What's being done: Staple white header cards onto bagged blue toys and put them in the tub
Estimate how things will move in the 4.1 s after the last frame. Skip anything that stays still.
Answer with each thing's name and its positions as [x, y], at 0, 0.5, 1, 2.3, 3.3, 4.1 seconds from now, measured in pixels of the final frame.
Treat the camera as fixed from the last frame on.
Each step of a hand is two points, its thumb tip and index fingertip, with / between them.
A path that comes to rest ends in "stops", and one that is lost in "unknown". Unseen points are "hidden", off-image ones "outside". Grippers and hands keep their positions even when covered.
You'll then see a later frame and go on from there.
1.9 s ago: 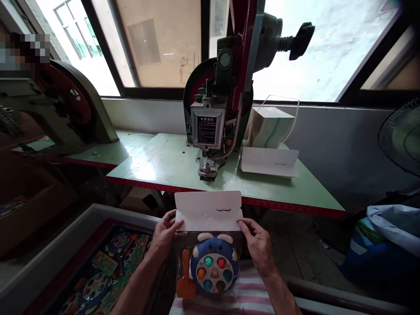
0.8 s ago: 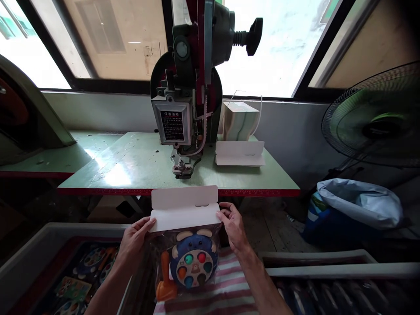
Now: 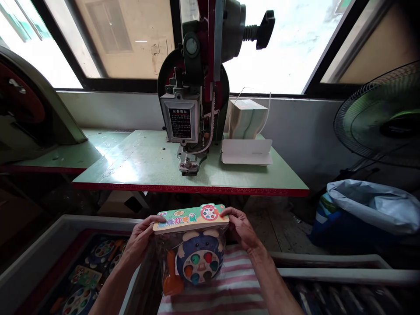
bagged blue toy with orange mallet: [196, 259] [196, 259] [196, 258] [204, 192] [205, 189] [186, 190]
white header card with printed front: [191, 217] [190, 217] [189, 217] [203, 157] [204, 154] [182, 154]
left hand: [161, 221]/[163, 220] [157, 224]/[164, 222] [161, 227]/[165, 220] [181, 156]/[176, 156] [179, 155]/[174, 155] [161, 156]/[154, 158]
right hand: [225, 214]/[222, 216] [221, 214]/[218, 212] [220, 213]/[218, 210] [229, 159]/[232, 159] [228, 154]/[231, 154] [208, 154]/[212, 153]

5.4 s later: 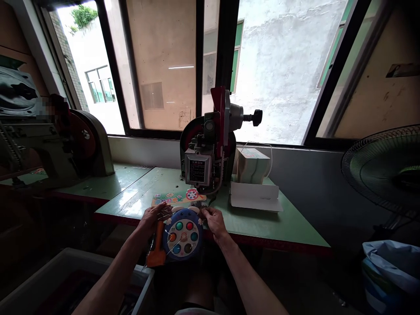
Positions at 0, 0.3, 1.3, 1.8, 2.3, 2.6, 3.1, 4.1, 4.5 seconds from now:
bagged blue toy with orange mallet: [180, 235] [178, 236] outside outside hidden hidden hidden hidden hidden
white header card with printed front: [178, 198] [175, 198] [141, 277] outside outside outside hidden hidden hidden
white header card with printed front: [255, 196] [255, 196] [255, 196] [255, 196] [255, 196] [255, 196] [250, 195] [239, 235] [230, 276]
left hand: [170, 202]/[170, 206] [169, 203]/[166, 208] outside outside unknown
right hand: [200, 207]/[199, 212] [198, 207]/[197, 212] [176, 265]/[179, 273] outside outside [191, 267]/[192, 263] [257, 193]/[257, 180] [258, 217]/[255, 220] outside

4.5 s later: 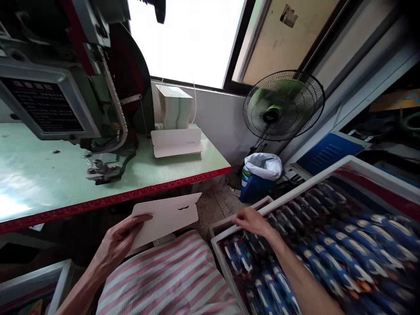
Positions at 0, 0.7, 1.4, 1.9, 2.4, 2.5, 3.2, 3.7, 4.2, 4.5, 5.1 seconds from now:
bagged blue toy with orange mallet: [246, 255] [247, 254] [194, 221] [153, 262] [135, 272] [131, 275] [118, 280] [122, 278] [119, 276] [122, 274] [123, 276]
white header card with printed front: [165, 218] [173, 225] [180, 230] [157, 229] [121, 239] [116, 238] [88, 237] [99, 221] [96, 218] [100, 217] [100, 223]
left hand: [145, 222]/[151, 219] [152, 229]/[156, 225] [182, 236]/[185, 224] [129, 237]/[142, 239] [93, 261]/[111, 253] [83, 264]/[103, 254] [61, 261]/[71, 242] [68, 250]/[70, 238] [57, 247]/[70, 241] [61, 246]/[72, 238] [59, 250]/[62, 233]
right hand: [231, 218]/[237, 224] [248, 240]/[247, 243] [212, 208]/[209, 209] [189, 207]/[189, 203] [169, 209]/[167, 212] [164, 210]/[163, 211] [156, 206]/[155, 211] [157, 204]/[158, 207] [157, 203]/[159, 206] [159, 202]/[162, 205] [159, 206]/[157, 190]

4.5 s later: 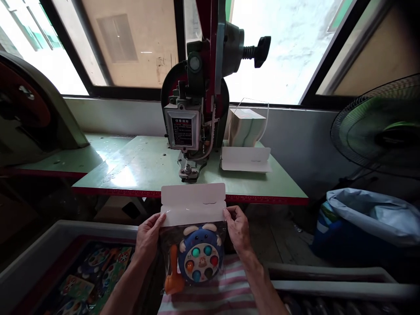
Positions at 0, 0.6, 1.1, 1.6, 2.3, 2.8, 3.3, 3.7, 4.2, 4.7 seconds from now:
bagged blue toy with orange mallet: [198, 256] [199, 259] [197, 258] [197, 257] [198, 256] [197, 245] [201, 203] [203, 198] [204, 197] [187, 195]
white header card with printed front: [194, 205] [193, 209] [191, 216] [192, 215] [192, 215] [193, 208] [202, 168] [203, 162] [203, 162] [186, 161]
left hand: [166, 215]/[168, 213] [165, 217]/[164, 207] [162, 222]/[165, 221] [165, 225]/[169, 219] [165, 225]/[169, 219] [167, 214]/[168, 213] [180, 167]/[175, 167] [182, 160]/[176, 161] [182, 159]/[176, 161] [163, 160]/[156, 162]
right hand: [224, 209]/[225, 213] [225, 213]/[224, 198] [223, 213]/[219, 212] [221, 212]/[218, 209] [221, 212]/[218, 209] [223, 205]/[224, 202] [227, 170]/[229, 170] [227, 165]/[229, 165] [227, 164]/[230, 164] [210, 160]/[214, 160]

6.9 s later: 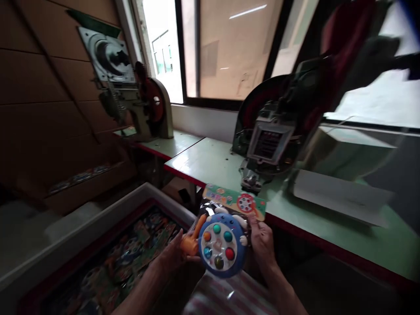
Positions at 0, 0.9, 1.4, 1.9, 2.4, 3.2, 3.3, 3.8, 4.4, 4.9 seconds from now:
bagged blue toy with orange mallet: [219, 243] outside outside hidden hidden hidden hidden hidden hidden hidden
white header card with printed front: [235, 201] outside outside hidden hidden hidden hidden hidden hidden hidden
bagged blue toy with orange mallet: hidden hidden hidden hidden hidden outside outside outside outside [307, 289]
white header card with printed front: [341, 197] [341, 197] [341, 197] [326, 189] [326, 196] [318, 289] [306, 285] [294, 287] outside [290, 256]
left hand: [185, 227]/[199, 231] outside [152, 276]/[152, 275] [230, 240]/[231, 240] [245, 244]/[245, 246] [295, 265]/[299, 270] [290, 265]/[292, 269] [281, 270]/[280, 271] outside [262, 239]/[265, 250]
right hand: [247, 215]/[243, 228] [190, 248]/[189, 249] [209, 241]/[208, 242] [345, 194]/[358, 178] [344, 204]/[332, 203] outside outside outside outside [379, 278]/[363, 284]

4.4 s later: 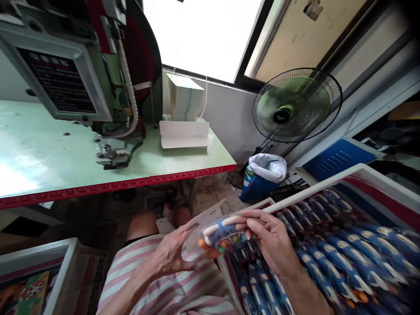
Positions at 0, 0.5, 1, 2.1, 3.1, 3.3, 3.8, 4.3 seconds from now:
bagged blue toy with orange mallet: [222, 234] [165, 231] [138, 252] [127, 261] [127, 258] [129, 257] [129, 259] [126, 261]
white header card with printed front: [202, 229] hidden [71, 231] [0, 227] [42, 213] [54, 211] [50, 214] [39, 220]
left hand: [198, 266]/[201, 223] [134, 214]/[147, 217] [88, 237]/[104, 234] [72, 228]/[77, 217] [67, 224]/[77, 213] [69, 225]/[77, 214] [69, 227]/[76, 216] [66, 228]/[67, 212]
right hand: [248, 220]/[242, 213] [201, 183]/[199, 191] [168, 198]/[165, 200] [161, 195]/[161, 200] [161, 192]/[165, 197] [162, 192]/[166, 194] [162, 193]/[164, 185] [161, 194]/[163, 182]

